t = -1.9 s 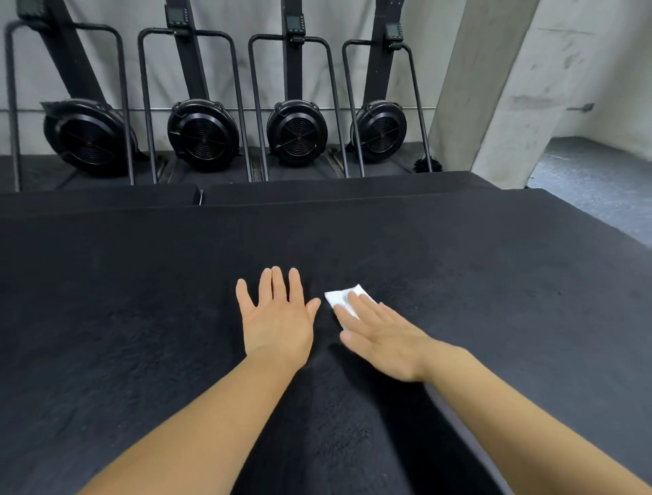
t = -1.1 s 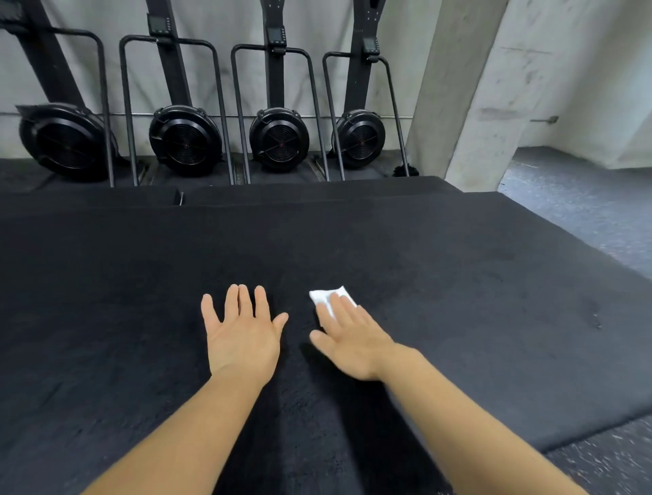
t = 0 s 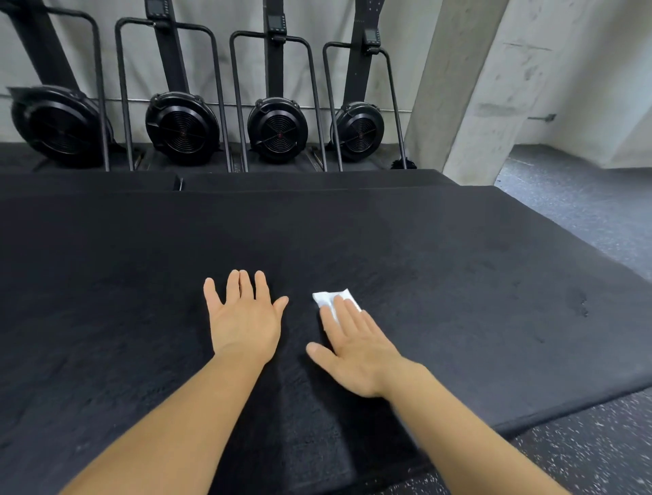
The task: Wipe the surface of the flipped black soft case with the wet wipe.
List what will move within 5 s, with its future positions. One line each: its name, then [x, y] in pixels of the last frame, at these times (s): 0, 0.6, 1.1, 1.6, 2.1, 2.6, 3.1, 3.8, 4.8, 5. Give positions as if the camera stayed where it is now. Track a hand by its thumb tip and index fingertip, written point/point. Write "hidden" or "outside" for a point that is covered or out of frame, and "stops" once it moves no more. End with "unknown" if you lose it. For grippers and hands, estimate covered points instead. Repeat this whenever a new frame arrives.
white wet wipe: [336, 304] [403, 271] [328, 330] [418, 290] [351, 348] [408, 318] [384, 328] [432, 324] [453, 348] [433, 369]
left hand: [281, 294]/[256, 265] [281, 294]/[257, 266] [283, 307]/[262, 272] [303, 347]/[275, 301] [303, 343]/[275, 303] [301, 341]/[276, 302] [301, 341]/[279, 302] [302, 341]/[278, 305] [297, 346]/[270, 315] [298, 357]/[272, 320]
right hand: [310, 344]/[321, 298] [390, 290]/[388, 286] [304, 378]/[311, 323] [401, 310]/[399, 294] [325, 395]/[334, 340] [391, 342]/[389, 309] [351, 359]/[364, 312] [416, 349]/[414, 312] [435, 375]/[435, 334] [405, 403]/[415, 353]

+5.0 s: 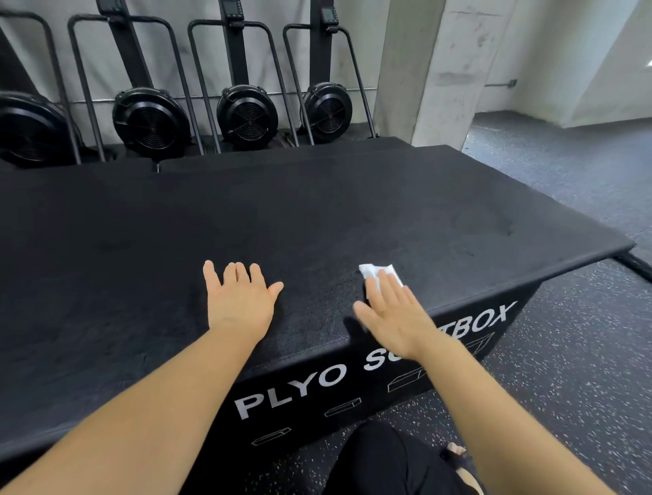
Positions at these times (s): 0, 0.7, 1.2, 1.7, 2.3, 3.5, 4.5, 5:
white wet wipe: [380, 277] [412, 281] [355, 301] [460, 262] [394, 273] [397, 269] [375, 260] [434, 234]
left hand: [273, 280]/[250, 258] [272, 293]/[253, 267] [277, 287]/[257, 268] [324, 234]/[312, 236] [334, 240]/[332, 252] [328, 278]/[322, 265] [332, 278]/[323, 270] [329, 278]/[323, 271]
right hand: [358, 302]/[368, 269] [398, 304]/[396, 269] [346, 334]/[345, 296] [455, 288]/[449, 259] [399, 313]/[384, 278] [394, 299]/[382, 268] [373, 284]/[361, 258] [409, 249]/[420, 231]

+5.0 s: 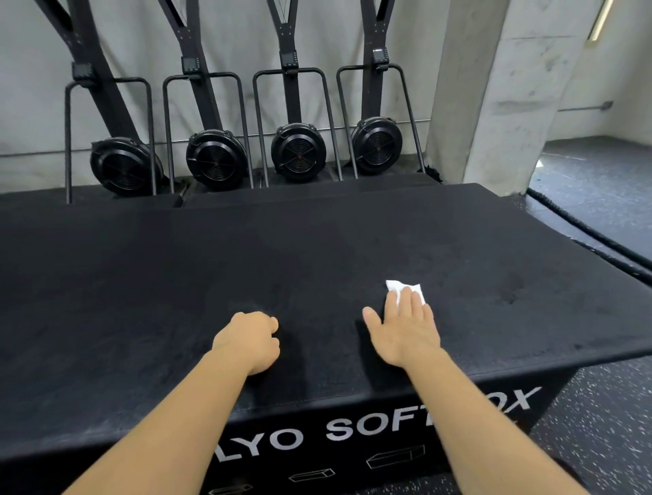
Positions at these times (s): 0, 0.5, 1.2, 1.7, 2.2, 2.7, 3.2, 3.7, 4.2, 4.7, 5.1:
white wet wipe: [404, 293] [326, 305] [345, 293] [374, 281] [358, 277] [364, 272] [370, 265] [363, 259] [367, 252] [363, 250] [392, 242]
left hand: [268, 332]/[272, 322] [269, 333]/[271, 322] [269, 334]/[273, 324] [269, 333]/[271, 323] [269, 332]/[273, 321] [265, 334]/[271, 324] [268, 336]/[273, 326] [275, 295]/[266, 311] [300, 290]/[287, 272] stops
right hand: [368, 309]/[393, 287] [310, 330]/[312, 309] [310, 312]/[334, 290] [362, 300]/[361, 287] [327, 293]/[349, 273] [354, 291]/[353, 280] [341, 279]/[361, 265] [352, 277]/[354, 269] [340, 266]/[361, 251] [356, 268]/[353, 256] [364, 254]/[384, 241]

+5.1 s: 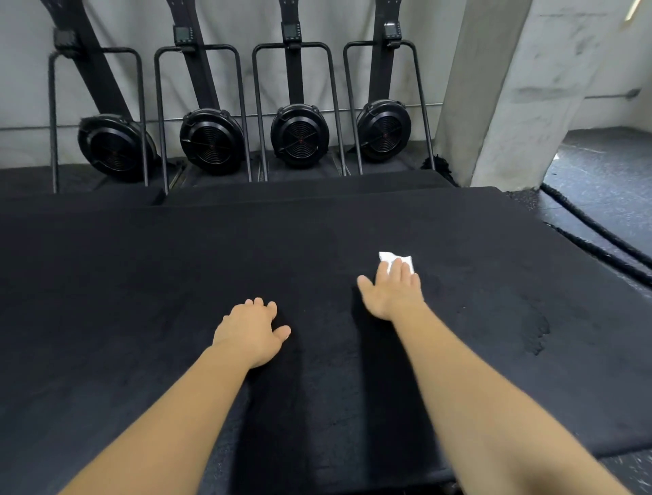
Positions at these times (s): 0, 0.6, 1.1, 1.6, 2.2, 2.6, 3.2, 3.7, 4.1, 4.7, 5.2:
white wet wipe: [396, 263] [319, 266] [402, 251] [303, 263] [396, 242] [291, 258] [405, 236] [306, 248] [388, 227] [314, 237] [387, 223]
left hand: [285, 323]/[272, 301] [287, 323]/[272, 297] [288, 320]/[275, 295] [289, 322]/[274, 298] [289, 321]/[275, 293] [289, 323]/[275, 297] [288, 322]/[274, 303] [276, 269]/[271, 276] [297, 249]/[282, 245] [284, 248]/[282, 255] [286, 247]/[283, 256]
right hand: [363, 277]/[386, 260] [306, 285]/[306, 270] [390, 258]/[392, 269] [294, 273]/[298, 274] [374, 242]/[390, 246] [283, 257]/[285, 271] [385, 244]/[405, 236] [296, 261]/[304, 255] [376, 240]/[383, 240] [303, 251]/[306, 233] [374, 237]/[381, 234]

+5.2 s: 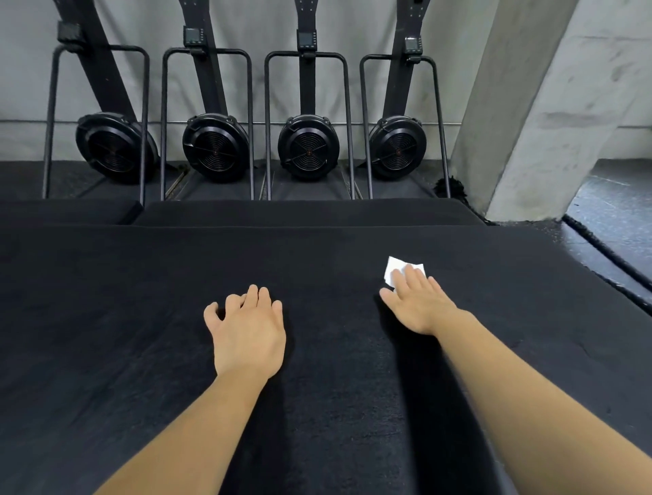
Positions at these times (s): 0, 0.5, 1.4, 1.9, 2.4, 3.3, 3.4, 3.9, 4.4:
white wet wipe: [404, 272] [295, 282] [342, 258] [382, 248] [357, 245] [397, 233] [369, 233] [335, 233] [379, 228]
left hand: [267, 301]/[265, 311] [266, 316]/[266, 301] [266, 307]/[263, 289] [266, 309]/[263, 297] [276, 302]/[266, 286] [303, 272]/[290, 273] [303, 272]/[290, 270] [297, 275]/[291, 264] [297, 274]/[290, 269]
right hand: [386, 290]/[395, 283] [274, 298]/[287, 275] [311, 273]/[337, 252] [370, 260]/[372, 260] [328, 257]/[353, 242] [372, 241]/[387, 237] [345, 241]/[362, 235] [330, 238]/[328, 243] [359, 235]/[370, 229]

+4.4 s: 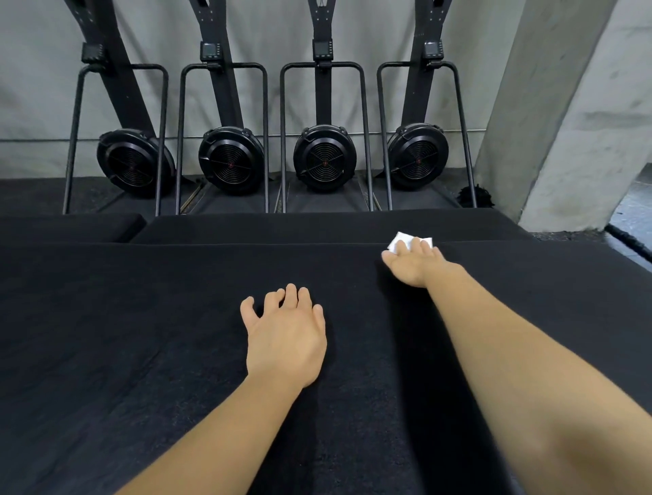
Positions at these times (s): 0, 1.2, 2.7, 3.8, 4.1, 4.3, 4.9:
white wet wipe: [410, 245] [452, 255] [438, 295] [441, 310] [518, 288] [489, 304] [455, 338]
left hand: [312, 305]/[304, 296] [324, 304]/[310, 303] [325, 304]/[310, 309] [322, 302]/[308, 312] [323, 302]/[308, 311] [322, 303]/[307, 313] [372, 404]/[334, 357]
right hand: [385, 253]/[398, 245] [437, 269]/[434, 263] [422, 316]/[417, 298] [426, 332]/[420, 307] [497, 306]/[493, 291] [454, 324]/[464, 303] [441, 370]/[432, 330]

